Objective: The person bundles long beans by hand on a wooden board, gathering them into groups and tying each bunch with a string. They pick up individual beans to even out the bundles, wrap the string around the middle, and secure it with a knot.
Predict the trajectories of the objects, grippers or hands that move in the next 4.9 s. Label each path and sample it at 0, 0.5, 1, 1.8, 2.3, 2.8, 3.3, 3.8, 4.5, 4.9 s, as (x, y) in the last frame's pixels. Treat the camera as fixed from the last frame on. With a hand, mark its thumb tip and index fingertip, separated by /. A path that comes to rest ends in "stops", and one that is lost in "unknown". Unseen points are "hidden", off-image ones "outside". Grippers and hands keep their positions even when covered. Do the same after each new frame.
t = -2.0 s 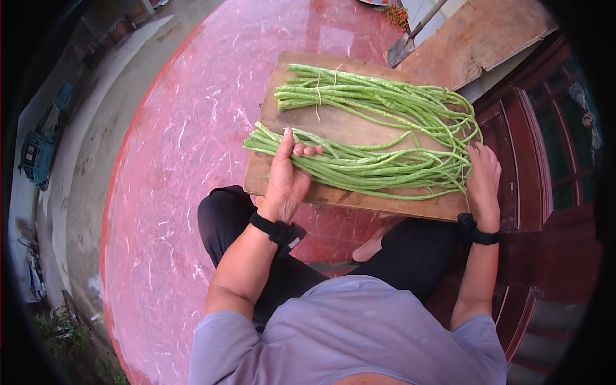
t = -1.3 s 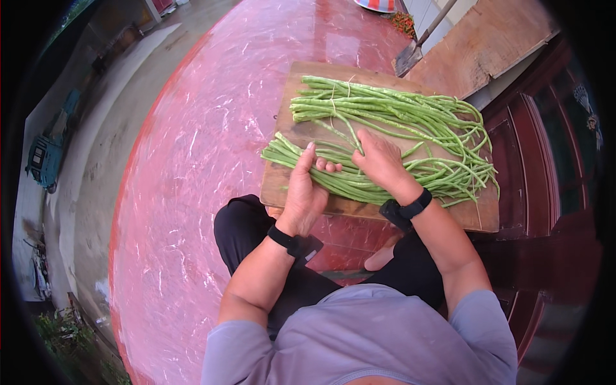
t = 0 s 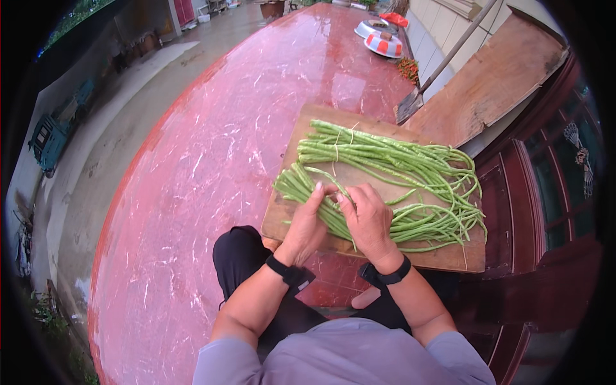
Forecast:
single long bean: hidden hidden (360, 199) (373, 209) (379, 214) (387, 199) (346, 198) hidden hidden hidden
left hand: (318, 183)/(333, 187) (320, 181)/(332, 184) (318, 186)/(319, 196) (320, 186)/(328, 180) (318, 178)/(325, 173) (323, 180)/(338, 179) (329, 180)/(343, 179) (332, 193)/(335, 181) (332, 186)/(337, 179) (329, 185)/(336, 179)
right hand: (342, 196)/(348, 190) (333, 208)/(334, 198) (354, 201)/(358, 191) (366, 209)/(370, 204) (369, 213)/(372, 206) (385, 201)/(391, 199) (348, 199)/(347, 189) (333, 182)/(335, 171) (340, 192)/(341, 177) (319, 181)/(324, 170)

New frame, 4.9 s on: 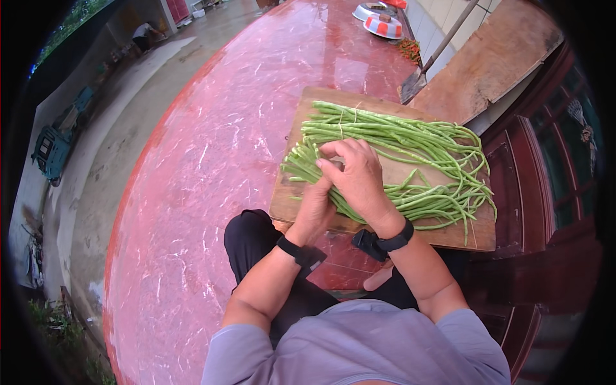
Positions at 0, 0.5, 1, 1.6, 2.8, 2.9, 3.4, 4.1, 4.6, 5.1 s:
thick bunch of long beans: (375, 202) (380, 201) (381, 199) (424, 159) (395, 190) (393, 189) (391, 171) (385, 166) (380, 180) (380, 176)
single long bean: hidden hidden hidden hidden hidden hidden (376, 183) (405, 192) (458, 126) (399, 178)
left hand: (332, 165)/(340, 160) (338, 167)/(344, 159) (330, 159)/(343, 168) (408, 102)/(418, 121) (324, 142)/(329, 151) (327, 143)/(333, 151) (347, 120)/(352, 127) (349, 117)/(355, 122) (336, 137)/(341, 137) (338, 142)/(343, 134)
right hand: (322, 161)/(326, 150) (318, 160)/(321, 144) (392, 200)/(393, 167) (441, 163)/(464, 140) (494, 203)/(489, 179) (495, 205)/(490, 180) (382, 201)/(375, 185) (415, 195)/(411, 186) (471, 154)/(472, 139) (405, 181)/(400, 169)

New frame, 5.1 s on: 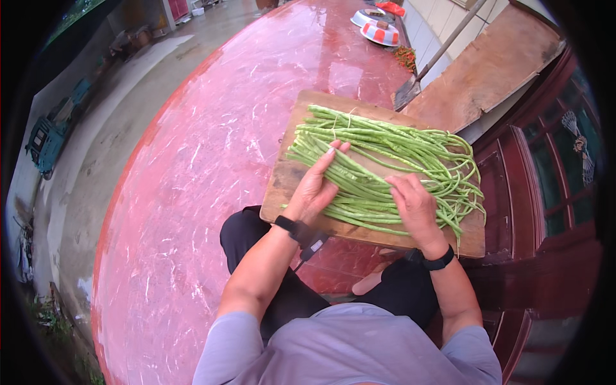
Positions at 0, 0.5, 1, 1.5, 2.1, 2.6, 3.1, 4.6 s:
thick bunch of long beans: (371, 183) (370, 186) (371, 192) (366, 190) (366, 187) (359, 189) (352, 189) (360, 185)
pale tying string: (455, 244) (455, 244) (455, 244) (448, 238) (477, 140) (362, 148) (344, 166) (341, 178)
single long bean: (390, 185) (414, 181) hidden hidden hidden hidden hidden hidden
left hand: (330, 148)/(335, 140) (314, 149)/(317, 149) (305, 150)/(310, 146) (310, 150)/(311, 146) (327, 153)/(332, 150) (339, 164)/(330, 142) (319, 150)/(331, 154) (312, 150)/(327, 152)
right hand: (395, 188)/(391, 176) (462, 169)/(462, 162) (463, 215)/(464, 209) (450, 215)/(450, 217) (484, 172)/(482, 165) (378, 147)/(374, 147) (357, 183)/(349, 175) (342, 198)/(328, 188)

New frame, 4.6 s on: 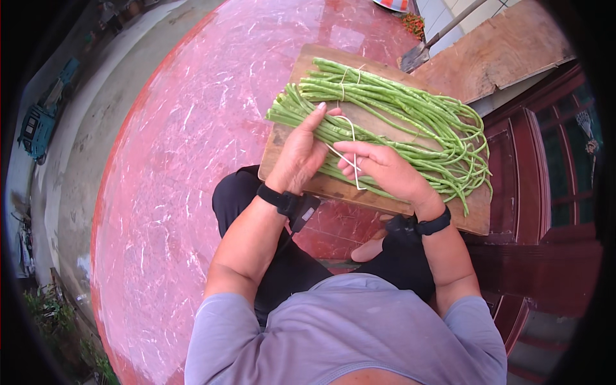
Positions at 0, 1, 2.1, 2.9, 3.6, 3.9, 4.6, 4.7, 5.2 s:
thick bunch of long beans: (371, 144) (367, 148) (369, 143) (371, 150) (373, 150) (373, 150) (373, 150) (373, 150) (387, 147)
pale tying string: (351, 135) (341, 119) (345, 114) (327, 123) (325, 117) (325, 118) (320, 121) (337, 120) (337, 120)
left hand: (319, 103)/(336, 106) (334, 109)/(333, 105) (342, 111)/(341, 103) (281, 103)/(261, 92) (319, 119)/(317, 119) (304, 122)/(301, 124) (289, 121)/(300, 105) (292, 121)/(311, 106) (296, 113)/(312, 105)
right hand: (352, 157)/(336, 145) (347, 134)/(347, 125) (355, 112)/(355, 110) (333, 113)/(335, 111) (337, 108)/(330, 102) (347, 98)/(336, 93) (346, 110)/(350, 97) (362, 131)/(366, 108) (390, 154)/(390, 127)

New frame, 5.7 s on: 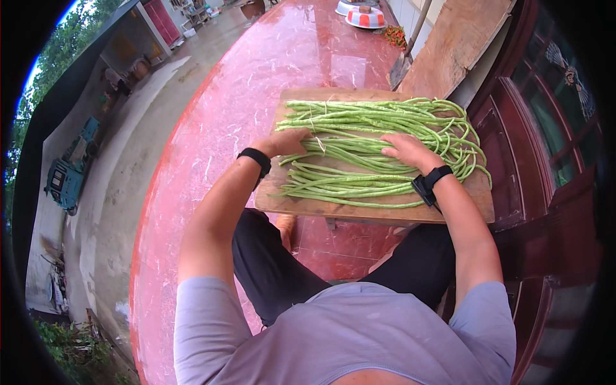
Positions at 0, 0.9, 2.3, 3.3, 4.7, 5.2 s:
thick bunch of long beans: (366, 152) (374, 153) (374, 153) (381, 148) (376, 137) (361, 135)
pale tying string: (320, 144) (314, 149) (318, 151) (332, 142) (318, 138) (318, 138)
left hand: (306, 151)/(312, 136) (312, 135)/(320, 136) (310, 129)/(310, 130) (321, 152)/(332, 137) (310, 139)/(318, 127) (317, 197)/(324, 198)
right hand: (384, 150)/(382, 138) (333, 152)/(322, 148) (330, 169)/(328, 167) (345, 139)/(344, 132) (363, 187)/(355, 157) (345, 180)/(347, 173)

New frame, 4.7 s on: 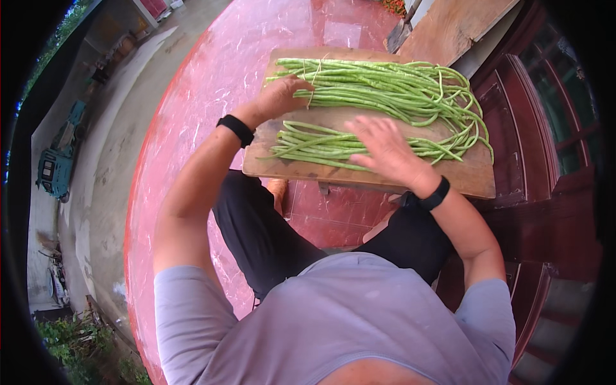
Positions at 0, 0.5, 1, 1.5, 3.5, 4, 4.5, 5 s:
thick bunch of long beans: (375, 98) (358, 96) stops
small handful of long beans: hidden hidden (355, 167) (334, 207) (328, 199) (328, 187) (326, 191) (322, 185)
single long bean: hidden hidden hidden hidden (366, 169) (369, 191) (365, 206) (366, 211)
left hand: (303, 98)/(312, 86) (311, 160)/(318, 161) (284, 123)/(299, 127) (283, 143)/(292, 162) (314, 156)/(340, 166) (302, 149)/(330, 145) (298, 153)/(319, 159) (305, 152)/(328, 158)
right hand: (360, 150)/(352, 117) (341, 142)/(344, 135) (385, 170)/(385, 160) (421, 178)/(415, 157) (364, 169)/(366, 162) (370, 192)/(372, 185) (359, 203)/(360, 193) (356, 162)/(356, 147)

